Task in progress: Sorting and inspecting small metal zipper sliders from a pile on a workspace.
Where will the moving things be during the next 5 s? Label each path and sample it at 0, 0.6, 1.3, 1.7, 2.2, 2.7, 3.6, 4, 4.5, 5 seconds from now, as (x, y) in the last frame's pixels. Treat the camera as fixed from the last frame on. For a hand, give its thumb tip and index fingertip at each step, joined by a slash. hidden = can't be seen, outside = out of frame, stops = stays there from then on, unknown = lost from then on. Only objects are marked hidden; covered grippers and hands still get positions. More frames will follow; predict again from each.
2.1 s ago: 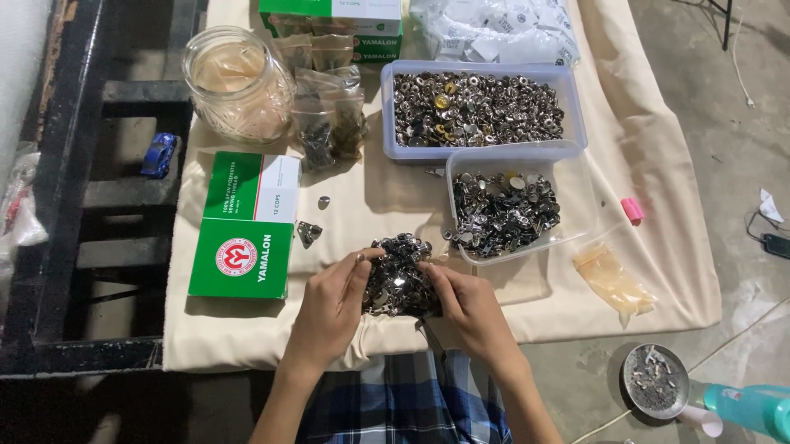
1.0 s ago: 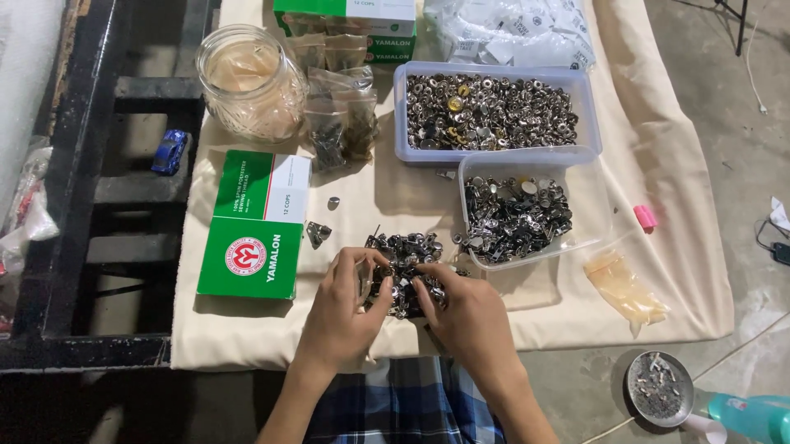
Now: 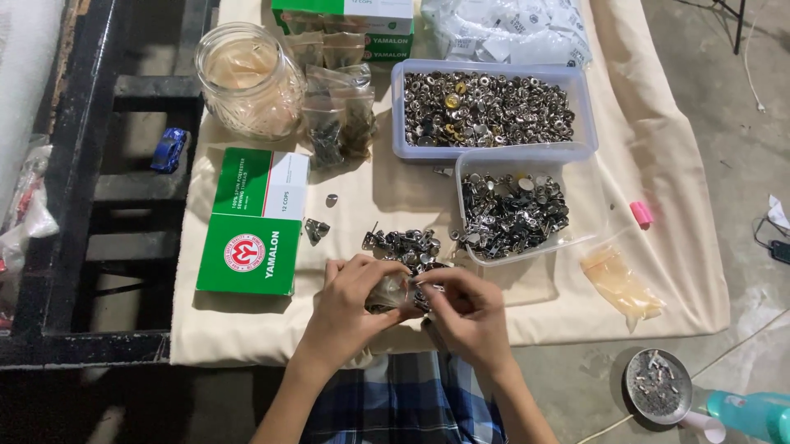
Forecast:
small clear plastic bag: (388, 292) (380, 284) (369, 272) (379, 284) (379, 285) (380, 286) (370, 276) stops
left hand: (416, 314)/(402, 271) (404, 304)/(395, 257) (399, 281)/(379, 236) (410, 291)/(403, 263) (359, 251)/(360, 254) (408, 286)/(398, 270) (386, 265)/(379, 270) (399, 280)/(395, 258) (387, 291)/(394, 254) (395, 301)/(392, 255)
right hand: (422, 291)/(418, 285) (407, 288)/(407, 226) (422, 288)/(432, 271) (428, 285)/(429, 281) (439, 300)/(446, 280) (436, 287)/(436, 286) (430, 285)/(431, 278) (387, 313)/(418, 273) (428, 282)/(422, 268) (415, 301)/(422, 263)

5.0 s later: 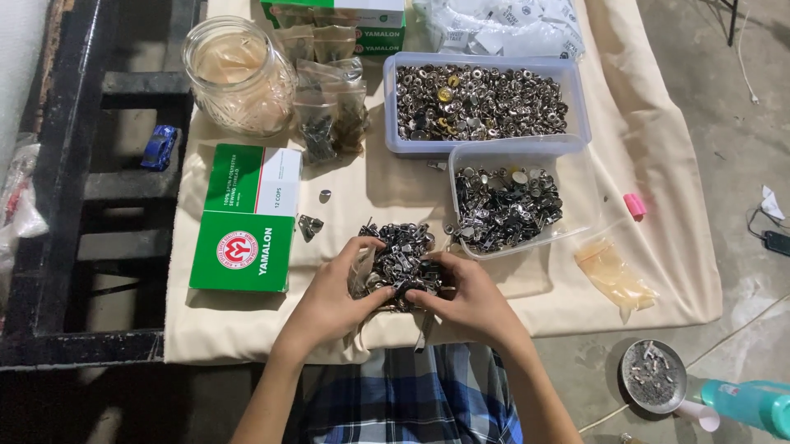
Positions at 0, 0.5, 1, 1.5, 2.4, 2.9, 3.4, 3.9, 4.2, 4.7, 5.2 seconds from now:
pile of metal zipper sliders: (400, 263) (399, 265) (400, 266) (401, 263) (399, 251) (387, 260) (383, 267) (385, 272) (390, 272) (401, 272) (400, 274)
small clear plastic bag: (360, 271) (361, 273) (363, 273) (367, 276) (377, 290) hidden hidden hidden hidden (361, 274) (361, 271)
left hand: (389, 295)/(385, 249) (402, 303)/(393, 242) (390, 289)/(394, 241) (392, 288)/(394, 251) (397, 292)/(387, 276) (363, 251)/(359, 248) (349, 243)/(360, 241) (345, 244)/(360, 249) (360, 253)/(362, 255) (404, 292)/(392, 248) (382, 274)/(387, 251)
right hand: (409, 294)/(416, 258) (421, 282)/(418, 255) (416, 290)/(413, 255) (415, 291)/(411, 270) (402, 290)/(400, 282) (413, 256)/(400, 225) (415, 248)/(400, 243) (429, 276)/(406, 259) (401, 291)/(407, 254) (418, 283)/(414, 257) (430, 280)/(422, 258)

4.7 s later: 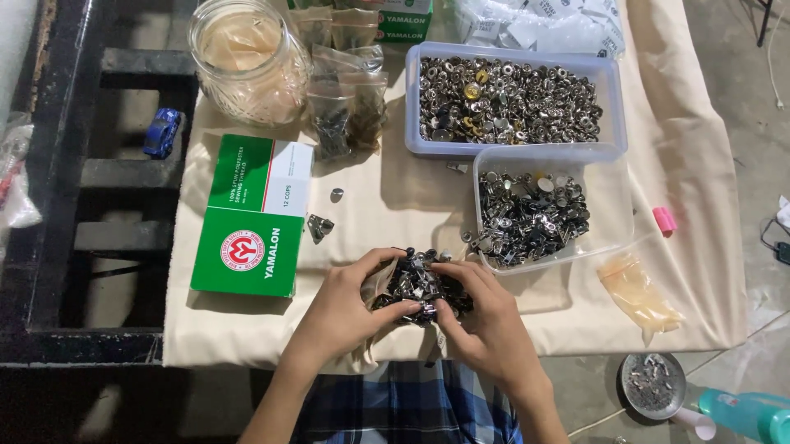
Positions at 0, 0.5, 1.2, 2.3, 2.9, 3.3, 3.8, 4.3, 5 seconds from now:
left hand: (419, 308)/(408, 258) (396, 285)/(401, 260) (386, 271)/(401, 250) (357, 266)/(363, 249) (393, 268)/(411, 251) (408, 308)/(409, 260) (399, 280)/(401, 271) (409, 305)/(402, 270) (401, 287)/(406, 258)
right hand: (435, 301)/(431, 270) (448, 296)/(439, 271) (438, 294)/(434, 267) (485, 299)/(476, 269) (426, 304)/(438, 263) (438, 285)/(440, 268) (444, 287)/(445, 269) (432, 298)/(434, 271) (439, 304)/(433, 269)

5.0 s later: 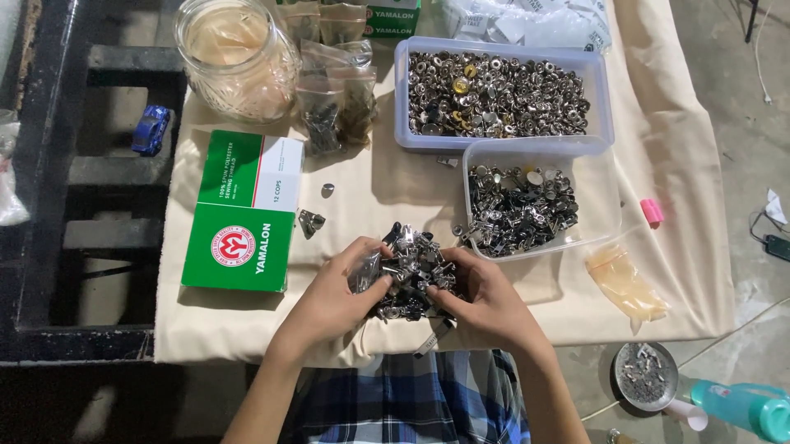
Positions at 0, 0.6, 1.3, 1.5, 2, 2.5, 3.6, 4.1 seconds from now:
left hand: (392, 279)/(397, 250) (382, 276)/(393, 256) (391, 279)/(396, 253) (399, 319)/(399, 258) (387, 262)/(394, 246) (391, 279)/(396, 248) (380, 263)/(386, 252) (369, 262)/(380, 249)
right hand: (429, 295)/(423, 260) (436, 298)/(432, 260) (427, 280)/(427, 257) (410, 311)/(425, 255) (426, 277)/(424, 256) (413, 290)/(425, 259) (427, 289)/(423, 269) (427, 288)/(424, 271)

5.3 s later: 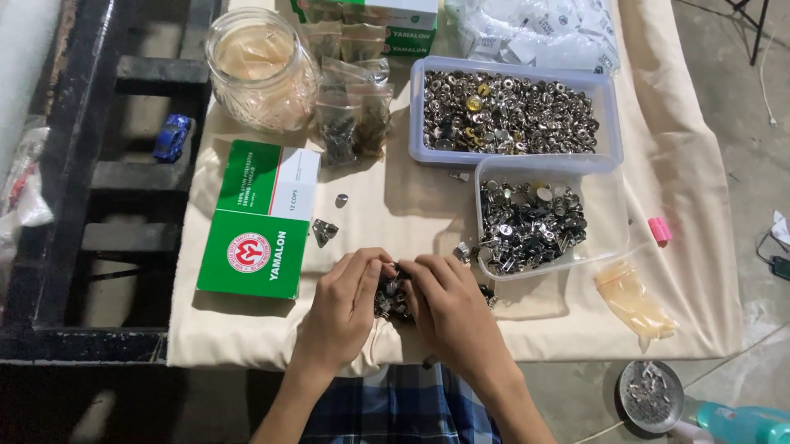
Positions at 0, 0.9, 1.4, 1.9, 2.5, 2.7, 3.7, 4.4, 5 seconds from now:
pile of metal zipper sliders: (397, 292) (397, 294) (419, 295) (410, 289) (415, 287) stops
left hand: (376, 264)/(392, 267) (348, 261)/(366, 270) (348, 260)/(353, 279) (379, 259)/(403, 259) (393, 293)/(399, 257) (390, 291)/(398, 260) (414, 318)/(398, 257) (405, 300)/(396, 262) (399, 296)/(396, 257)
right hand: (406, 285)/(401, 262) (418, 300)/(429, 258) (489, 308)/(484, 286) (437, 277)/(431, 281) (433, 307)/(438, 272) (442, 301)/(438, 271) (414, 322)/(434, 276) (429, 306)/(434, 275) (430, 305)/(434, 275)

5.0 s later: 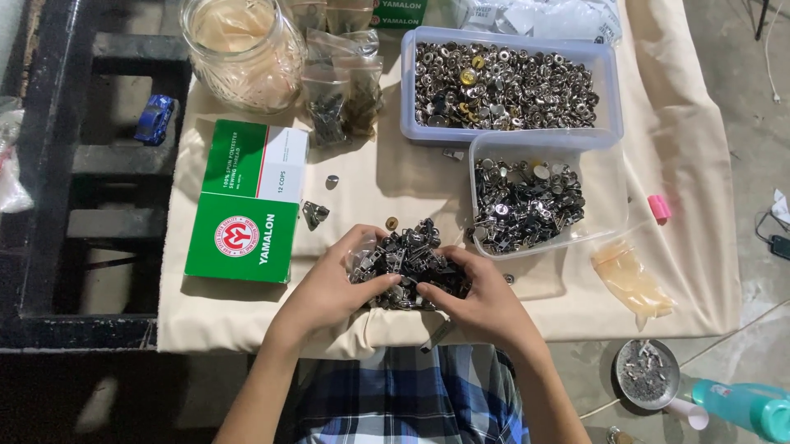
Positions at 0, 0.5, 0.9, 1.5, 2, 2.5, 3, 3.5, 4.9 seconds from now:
pile of metal zipper sliders: (410, 266) (410, 265) (406, 266) (402, 266) (400, 264) (400, 264) (398, 262) (402, 260) (391, 262)
left hand: (392, 277)/(389, 238) (414, 278)/(399, 243) (395, 282)/(388, 240) (370, 247)/(385, 234) (345, 222)/(380, 228) (332, 218)/(374, 230) (346, 236)/(365, 240) (371, 263)/(390, 258) (330, 240)/(343, 254)
right hand: (425, 285)/(428, 256) (412, 302)/(426, 255) (423, 282)/(425, 250) (428, 287)/(427, 248) (411, 283)/(419, 243) (412, 285)/(408, 266) (417, 284)/(417, 265) (416, 280)/(417, 270) (429, 274)/(424, 244)

